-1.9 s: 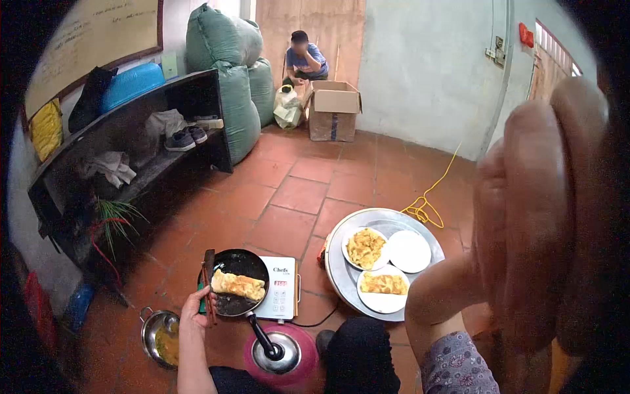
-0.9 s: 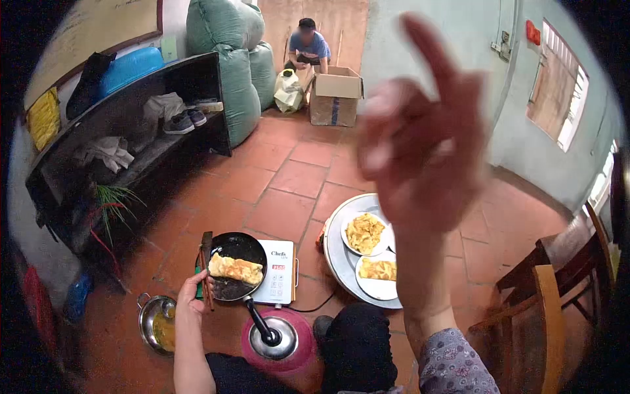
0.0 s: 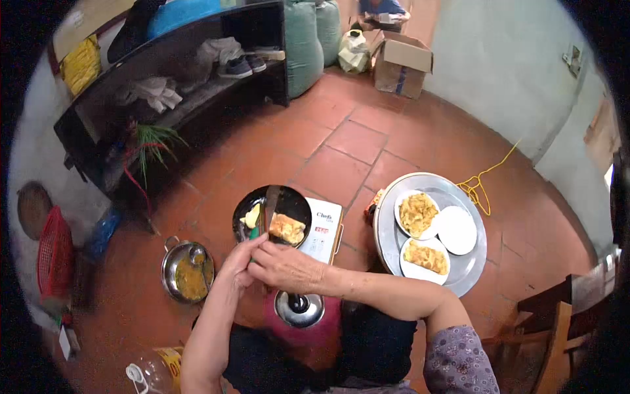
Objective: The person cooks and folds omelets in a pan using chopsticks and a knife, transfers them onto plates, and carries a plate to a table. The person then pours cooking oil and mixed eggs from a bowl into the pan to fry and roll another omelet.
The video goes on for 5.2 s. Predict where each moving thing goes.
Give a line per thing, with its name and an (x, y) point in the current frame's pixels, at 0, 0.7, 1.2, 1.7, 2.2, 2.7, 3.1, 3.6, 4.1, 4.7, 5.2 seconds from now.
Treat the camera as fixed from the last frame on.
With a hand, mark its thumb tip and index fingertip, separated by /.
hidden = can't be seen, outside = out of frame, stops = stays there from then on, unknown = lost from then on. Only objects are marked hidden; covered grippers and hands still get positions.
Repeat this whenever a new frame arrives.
green-handled knife: (259, 223) (225, 260) (232, 265) (236, 251) (242, 239) (252, 228) (255, 222) (260, 219) (255, 230) (330, 215) (459, 220)
pair of wooden chopsticks: (268, 231) (325, 198) (298, 240) (284, 230) (269, 234) (287, 234) (292, 225) (291, 215) (289, 218) (375, 205) (479, 247)
long folded omelet: (279, 226) (279, 226) (279, 226) (279, 226) (274, 222) (277, 216) (278, 211) (278, 205) (271, 204) (343, 172) (470, 212)
left hand: (252, 187)/(261, 194) (224, 265)/(225, 267) (231, 282)/(234, 282) (241, 281)/(243, 279) (249, 269)/(251, 267) (253, 255)/(255, 253) (257, 248)/(259, 248) (260, 246)/(263, 245) (253, 265)/(254, 260) (298, 249)/(301, 241) (428, 243)/(429, 239)
right hand: (251, 217)/(245, 208) (354, 182)/(346, 184) (305, 239)/(303, 238) (293, 234)/(288, 229) (280, 257)/(270, 248) (293, 261)/(284, 250) (298, 256)/(288, 245) (300, 242)/(291, 231) (303, 251)/(294, 240) (377, 258)/(373, 243) (475, 268)/(476, 260)

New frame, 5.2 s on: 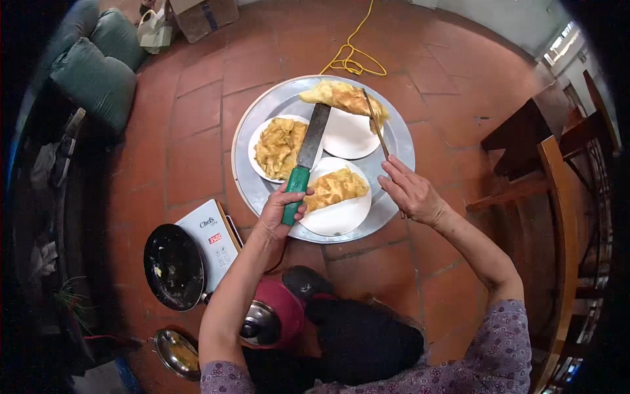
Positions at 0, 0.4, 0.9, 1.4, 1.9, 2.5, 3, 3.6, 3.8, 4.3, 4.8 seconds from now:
green-handled knife: (304, 163) (300, 203) (311, 268) (272, 300) (245, 228) (274, 201) stops
pair of wooden chopsticks: (382, 144) (381, 182) (382, 236) (388, 271) (343, 187) (379, 176) stops
long folded omelet: (345, 99) (326, 129) (335, 192) (328, 213) stops
large plastic cooking oil bottle: outside outside outside outside outside outside outside outside outside outside (181, 382)
left hand: (300, 195)/(302, 183) (304, 241)/(302, 225) (312, 298)/(310, 283) (269, 334)/(270, 319) (256, 277)/(235, 253) (273, 266)/(267, 246) outside/(249, 393) outside outside outside outside
right hand: (391, 187)/(385, 176) (397, 226)/(390, 216) (408, 271)/(395, 264) (422, 282)/(414, 276) (358, 223)/(352, 216) (397, 188)/(390, 182) (175, 351)/(171, 354) outside outside outside (169, 386)/(161, 373)

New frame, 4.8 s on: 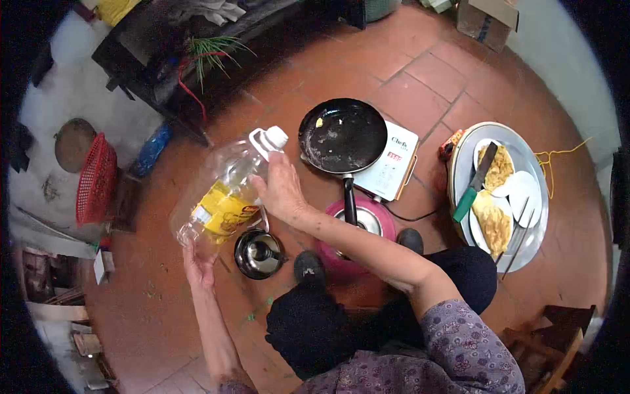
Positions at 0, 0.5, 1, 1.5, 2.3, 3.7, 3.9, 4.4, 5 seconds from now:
large plastic cooking oil bottle: (226, 195) (256, 168) (260, 159) (256, 155) (259, 149) (183, 276) (198, 299) (202, 313) (201, 308)
metal ladle: (258, 198) (258, 198) (258, 198) (258, 198) (258, 198) (258, 198) (258, 198) (258, 198) (255, 185)
left hand: (186, 242)/(187, 233) (209, 193)/(206, 190) (215, 175)/(208, 173) (212, 166)/(203, 161) unknown
right hand: (256, 177)/(269, 161) (301, 156)/(319, 145) (305, 152)/(325, 145) (311, 149)/(324, 143) (314, 144)/(328, 137) (147, 285)/(151, 282) (178, 318)/(178, 316) (189, 285)/(183, 280) (268, 207)/(273, 206)

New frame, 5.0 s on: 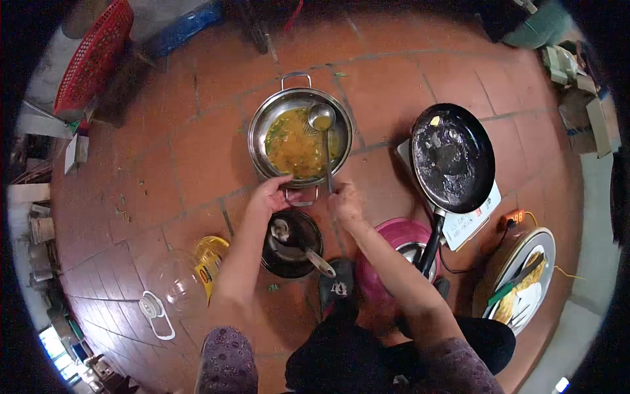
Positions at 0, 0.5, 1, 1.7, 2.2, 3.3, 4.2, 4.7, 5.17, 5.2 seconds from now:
two-handled steel pot: (300, 137) (311, 131) (403, 152) (494, 174) (503, 207) (472, 205) (464, 169) (463, 155) (445, 137) (445, 137)
metal ladle: (327, 154) (372, 130) (510, 190) (574, 233) (580, 240) (558, 253) (518, 217) (523, 211) (521, 205) (520, 205)
left hand: (291, 176)/(291, 178) (301, 176)/(297, 175) (362, 202)/(354, 194) (451, 220)/(447, 214) (461, 242)/(459, 238) (419, 227)/(416, 225) (425, 191)/(424, 187) (424, 178)/(425, 177) (408, 162)/(408, 161) (409, 162)/(408, 161)
right hand: (330, 191)/(335, 191) (385, 141)/(387, 135) (522, 194)/(511, 184) (567, 253)/(565, 236) (576, 259)/(576, 242) (541, 275)/(546, 259) (537, 223)/(525, 218) (541, 220)/(528, 214) (533, 211)/(522, 205) (532, 210)/(521, 204)

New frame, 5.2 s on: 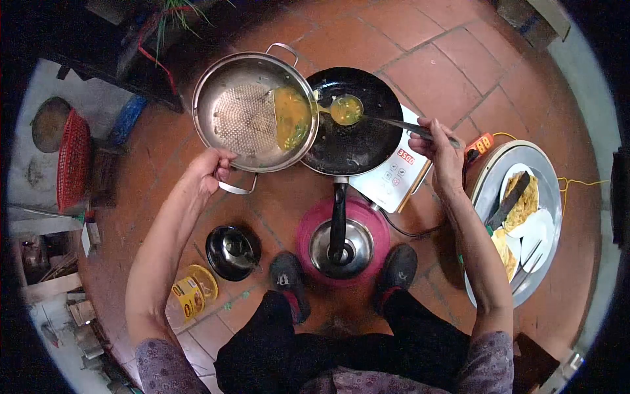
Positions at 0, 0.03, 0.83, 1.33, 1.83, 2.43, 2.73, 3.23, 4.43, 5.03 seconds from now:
two-handled steel pot: (255, 112) (255, 113) (260, 108) (268, 110) (270, 114) (248, 112) (252, 110) (257, 107) (270, 113) (251, 130)
metal ladle: (396, 123) (395, 123) (395, 107) (355, 128) (383, 129) (391, 129) (377, 133) (380, 130) (367, 138) (296, 150)
left hand: (233, 154)/(229, 154) (233, 153)/(229, 153) (234, 152)/(230, 150) (241, 154)/(241, 152) (244, 155)/(244, 154) (225, 152)/(225, 153) (228, 152)/(224, 153) (232, 152)/(228, 151) (238, 154)/(232, 153) (227, 182)/(218, 183)
right hand: (436, 120)/(420, 122) (433, 120)/(418, 121) (430, 135)/(422, 120) (381, 146)/(375, 135) (436, 126)/(418, 128) (424, 130)/(413, 129) (394, 171)/(392, 153) (397, 183)/(392, 162) (401, 200)/(400, 182) (347, 160)/(327, 154)

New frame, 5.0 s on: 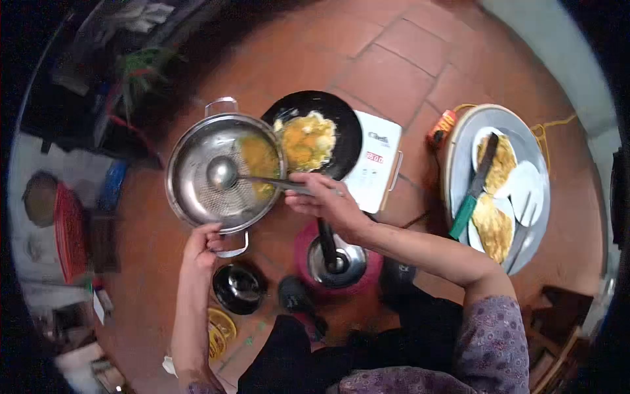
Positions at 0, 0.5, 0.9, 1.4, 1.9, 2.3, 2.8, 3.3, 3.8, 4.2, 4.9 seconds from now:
two-handled steel pot: (226, 173) (212, 193) (200, 206) (200, 209) (209, 210) (213, 222) (226, 216) stops
metal ladle: (271, 181) (269, 193) (242, 206) (233, 202) (233, 202) (233, 202) (233, 202) (233, 202) (233, 202) (233, 202) hidden
white plate of omelet pieces: (495, 162) (495, 162) (495, 162) (495, 162) (495, 162) (495, 162) (495, 162) (495, 162) (495, 162) (493, 163) (522, 183)
left hand: (217, 224)/(210, 226) (211, 236)/(204, 239) (208, 243)/(206, 243) (216, 232)/(216, 238) (226, 226)/(231, 228) (238, 246)/(243, 238) (295, 216)/(302, 202) (464, 276)/(460, 263) (465, 223)/(456, 202) (461, 220)/(453, 206) (462, 214)/(460, 199)
right hand: (310, 178)/(294, 178) (290, 206)/(289, 198) (276, 233)/(275, 217) (370, 282)/(364, 271) (432, 311)/(429, 307) (436, 325)/(434, 322) (478, 311)/(480, 305) (485, 290)/(482, 284) (505, 189)/(504, 192) (505, 185)/(504, 190) (532, 210)/(528, 208)

